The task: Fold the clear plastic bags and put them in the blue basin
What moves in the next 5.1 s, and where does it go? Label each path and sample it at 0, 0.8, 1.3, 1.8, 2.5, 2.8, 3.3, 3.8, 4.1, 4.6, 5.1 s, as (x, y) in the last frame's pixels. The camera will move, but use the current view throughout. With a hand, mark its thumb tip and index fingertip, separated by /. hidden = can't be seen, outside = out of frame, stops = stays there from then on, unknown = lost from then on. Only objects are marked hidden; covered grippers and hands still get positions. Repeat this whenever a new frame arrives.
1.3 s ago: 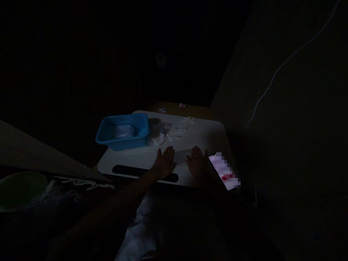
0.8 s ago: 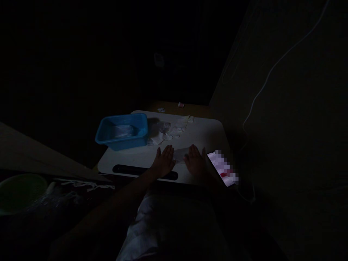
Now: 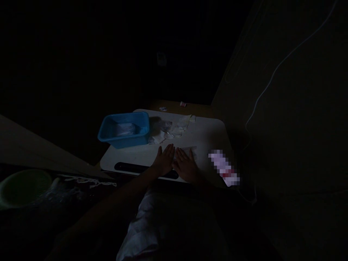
clear plastic bag: (184, 154) (182, 153) (184, 153) (182, 152) (178, 149) (177, 152) stops
left hand: (174, 160)/(175, 148) (175, 160)/(175, 149) (176, 159)/(175, 148) (177, 161)/(174, 150) (176, 160)/(181, 154) (173, 174)/(178, 165) (177, 178)/(180, 163) (179, 182)/(180, 167) (180, 184)/(180, 166) (179, 185)/(181, 166) (179, 187)/(181, 166)
right hand: (174, 163)/(175, 152) (178, 160)/(182, 149) (189, 157)/(195, 149) (187, 160)/(188, 150) (189, 156)/(183, 148) (191, 158)/(185, 150) (189, 155)/(181, 147) (176, 163)/(170, 155) (180, 153)/(174, 145) (184, 150)/(178, 142) (187, 151)/(182, 144)

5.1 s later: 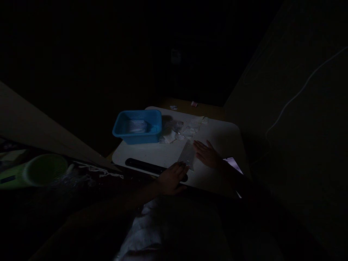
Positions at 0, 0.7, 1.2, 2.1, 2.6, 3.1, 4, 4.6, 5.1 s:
left hand: (186, 189)/(189, 168) (186, 189)/(190, 169) (186, 189)/(190, 169) (178, 179)/(190, 169) stops
right hand: (196, 154)/(192, 145) (199, 155)/(194, 147) (199, 156)/(195, 147) (193, 163)/(188, 153) (192, 164)/(187, 154) (189, 164)/(183, 154) (189, 154)/(184, 146) (190, 153)/(185, 145) (186, 158)/(180, 151)

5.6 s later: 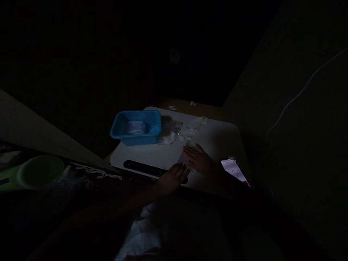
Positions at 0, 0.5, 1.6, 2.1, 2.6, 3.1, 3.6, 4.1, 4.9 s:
right hand: (188, 159)/(183, 150) (188, 162)/(183, 152) (188, 161)/(182, 151) (192, 164)/(186, 155) (192, 169)/(187, 160) (193, 168)/(187, 159) (194, 167)/(188, 157) (195, 164)/(190, 155) (196, 160)/(192, 150)

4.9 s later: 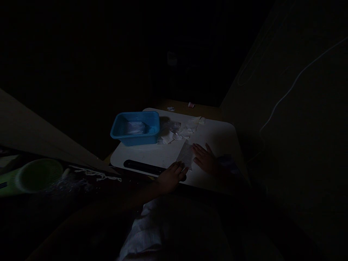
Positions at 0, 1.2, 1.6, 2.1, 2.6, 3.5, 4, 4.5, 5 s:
smartphone: (232, 171) (232, 171) (232, 171) (232, 171) (232, 171) (232, 171) (232, 171) (228, 169) (223, 165)
left hand: (178, 179)/(188, 169) (178, 180)/(188, 169) (178, 180)/(188, 169) (178, 180)/(188, 169) (179, 180)/(188, 169) (183, 185)/(188, 166) (183, 166)/(190, 159) (183, 161)/(191, 153) (183, 162)/(190, 153)
right hand: (194, 159)/(190, 149) (192, 157)/(187, 148) (189, 158)/(185, 148) (188, 157)/(184, 147) (189, 149)/(185, 141) (190, 168)/(189, 170) (198, 168)/(195, 167) (219, 165)/(225, 158) (216, 163)/(225, 156)

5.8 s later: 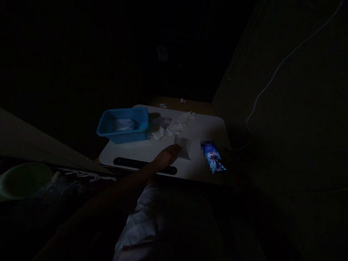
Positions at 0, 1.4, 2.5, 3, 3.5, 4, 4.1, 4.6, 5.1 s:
clear plastic bag: (183, 147) (181, 155) (183, 155) (185, 154) (185, 154) (183, 154) stops
left hand: (176, 157)/(183, 150) (178, 164)/(184, 161) (174, 159)/(178, 152) (179, 158)/(184, 150) (182, 163)/(180, 151) (184, 170)/(181, 156) (184, 171)/(181, 156) (185, 174)/(181, 156) (184, 175)/(183, 158)

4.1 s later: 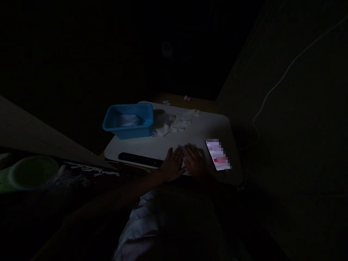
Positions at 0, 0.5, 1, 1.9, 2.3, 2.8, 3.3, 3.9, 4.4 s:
left hand: (187, 168)/(185, 154) (188, 171)/(185, 153) (187, 172)/(187, 155) (185, 173)/(188, 159) (180, 154)/(183, 145) (194, 157)/(192, 147) (187, 156)/(186, 147) unknown
right hand: (186, 157)/(183, 147) (189, 159)/(190, 149) (187, 157)/(188, 148) (187, 156)/(188, 146) (184, 156)/(189, 145) (184, 159)/(188, 145) (184, 159)/(190, 145) (185, 160)/(188, 146) (184, 161)/(188, 147)

